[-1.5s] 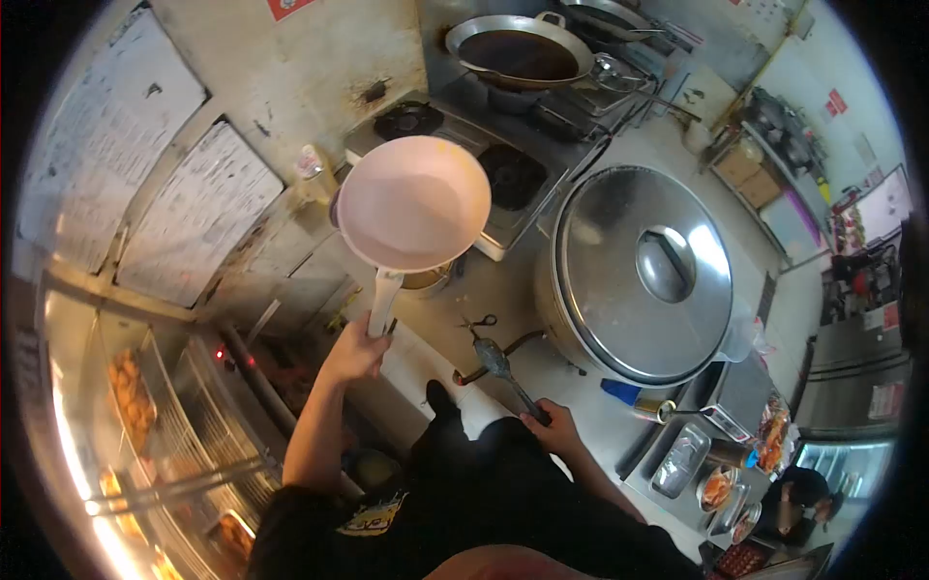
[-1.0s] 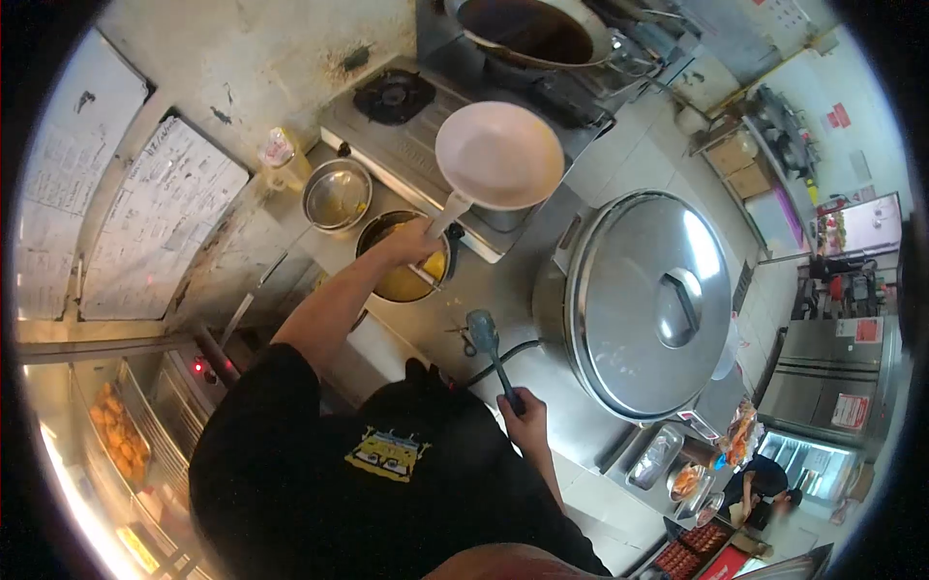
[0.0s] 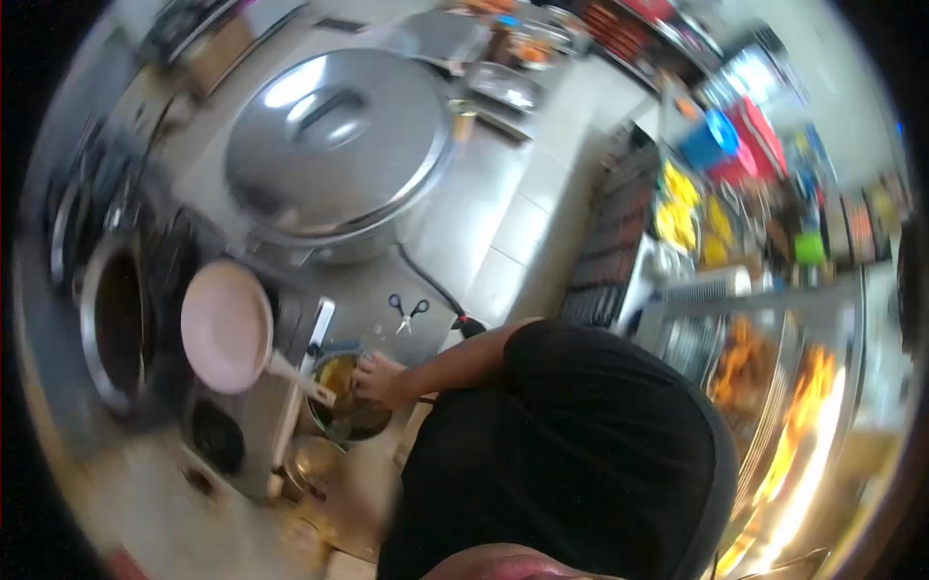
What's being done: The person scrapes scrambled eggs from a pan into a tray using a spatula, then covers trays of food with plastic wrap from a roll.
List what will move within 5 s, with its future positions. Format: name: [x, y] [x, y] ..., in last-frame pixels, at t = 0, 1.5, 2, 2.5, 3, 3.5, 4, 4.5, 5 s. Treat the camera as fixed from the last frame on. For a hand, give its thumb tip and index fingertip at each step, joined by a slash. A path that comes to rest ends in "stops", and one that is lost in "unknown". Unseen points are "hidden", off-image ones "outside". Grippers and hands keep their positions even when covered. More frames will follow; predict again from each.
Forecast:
roll of plastic wrap: hidden hidden hidden [533, 89] [533, 89] [532, 91] [583, 102] [664, 98] [690, 106]
left hand: [311, 477]/[308, 477] [589, 108]/[580, 107] [621, 83]/[619, 83] [607, 95]/[595, 95] [579, 94]/[572, 90] [534, 92]/[525, 88] [581, 98]/[577, 96] [659, 87]/[660, 87] [686, 96]/[688, 98]
right hand: [382, 405]/[364, 394] [636, 243]/[635, 260] [655, 173]/[645, 184] [654, 136]/[653, 140] [662, 139]/[657, 141] [641, 164]/[636, 169] [653, 130]/[648, 135] [657, 187]/[654, 192] [660, 163]/[655, 164]

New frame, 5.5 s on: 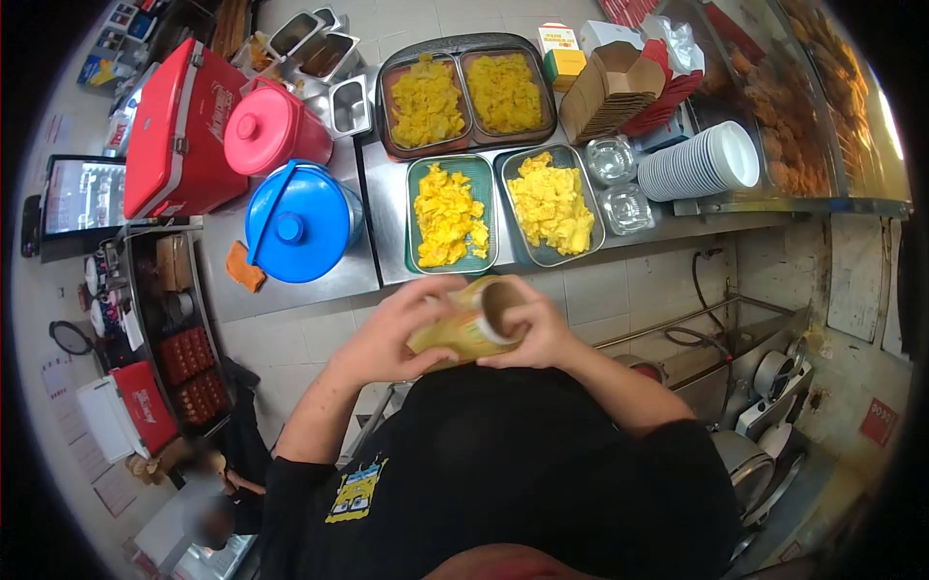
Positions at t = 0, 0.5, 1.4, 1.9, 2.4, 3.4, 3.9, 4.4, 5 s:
roll of plastic wrap: [464, 325] [492, 315] [451, 297] [450, 291] stops
left hand: [450, 359]/[455, 314] [433, 340]/[428, 304] [407, 281]/[405, 272] stops
right hand: [488, 360]/[506, 335] [563, 305]/[549, 293] [505, 292]/[506, 287] [504, 278]/[506, 274] [510, 273]/[509, 270] [507, 277]/[506, 273] [510, 276]/[512, 272] [502, 276]/[510, 273] [497, 263]/[505, 260]

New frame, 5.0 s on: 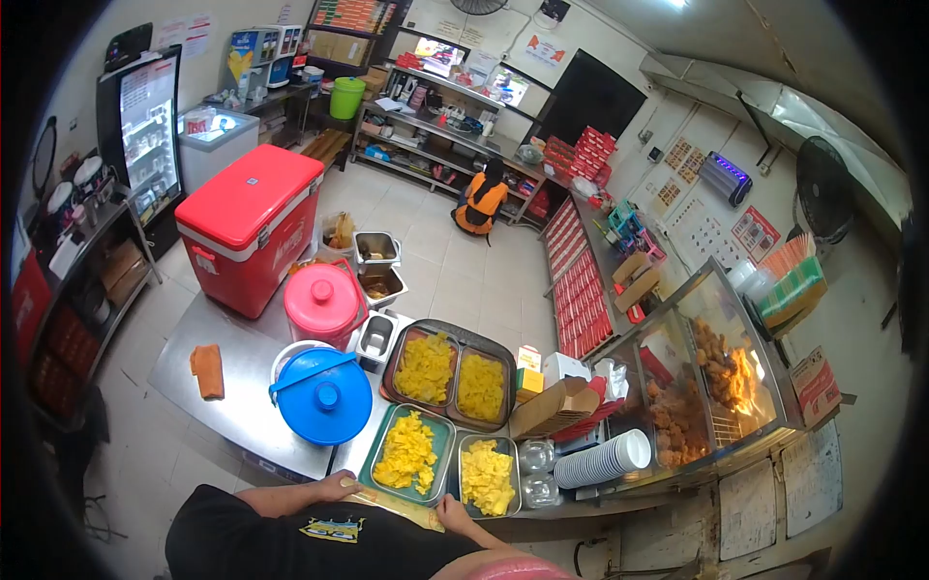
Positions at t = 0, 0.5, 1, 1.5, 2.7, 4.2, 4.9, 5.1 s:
roll of plastic wrap: [395, 507] [392, 507] [428, 480] [394, 445] [382, 522] [371, 502] [399, 506] [402, 508]
left hand: [361, 489]/[353, 479] [360, 493]/[351, 479] [381, 465]/[361, 395] [438, 379]/[468, 402] [355, 483]/[355, 484] [350, 478]/[354, 484] [361, 484]/[364, 492] [364, 488]/[365, 495]
right hand: [438, 502]/[443, 502] [439, 503]/[442, 504] [511, 478]/[510, 479] [503, 477]/[514, 446] [421, 516]/[423, 506] [398, 508]/[403, 510] [427, 527]/[427, 524] [427, 534]/[424, 532]

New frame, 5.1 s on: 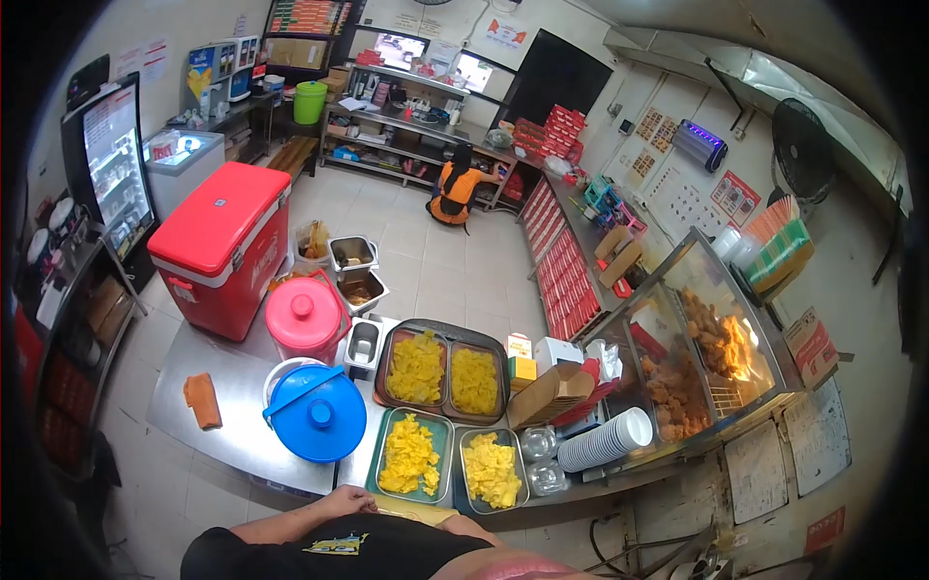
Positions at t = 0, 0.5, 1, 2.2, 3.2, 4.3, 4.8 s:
roll of plastic wrap: [412, 512] [418, 518] [409, 514] [409, 514] [407, 513] [383, 498] [383, 498]
blue bucket lid: [316, 413] [316, 413] [316, 413] [316, 413] [316, 413] [310, 413] [302, 389]
left hand: [371, 499]/[373, 506] [378, 487]/[382, 497] [410, 400]/[413, 405] [382, 399]/[372, 411] [421, 484]/[421, 477] [283, 384]/[274, 377] [274, 386]/[269, 370]
right hand: [440, 537]/[437, 535] [475, 535]/[475, 533] [487, 433]/[492, 431] [460, 417]/[459, 417] [451, 512]/[453, 516] [343, 425]/[345, 430] [330, 391]/[340, 397]

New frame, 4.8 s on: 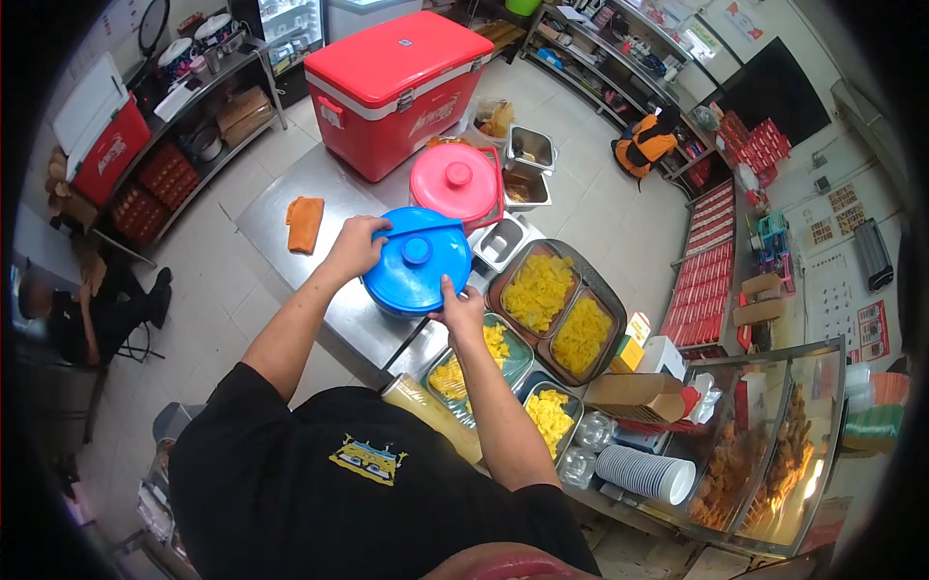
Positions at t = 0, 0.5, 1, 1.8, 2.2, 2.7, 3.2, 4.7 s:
roll of plastic wrap: [433, 416] [433, 416] [433, 416] [444, 426] [438, 430] [441, 442] [444, 442] [466, 528]
left hand: [386, 243]/[390, 224] [391, 270]/[384, 219] [386, 268]/[377, 243] [427, 400]/[433, 383] [420, 402]/[425, 391] [481, 448]/[488, 445] [474, 444]/[472, 438] [442, 454]/[463, 457]
right hand: [446, 275]/[451, 285] [444, 263]/[457, 265] [473, 347]/[489, 348] [481, 428]/[481, 433] [471, 433]/[466, 434] [477, 442]/[475, 436] [469, 443]/[468, 441] [483, 549]/[481, 556]

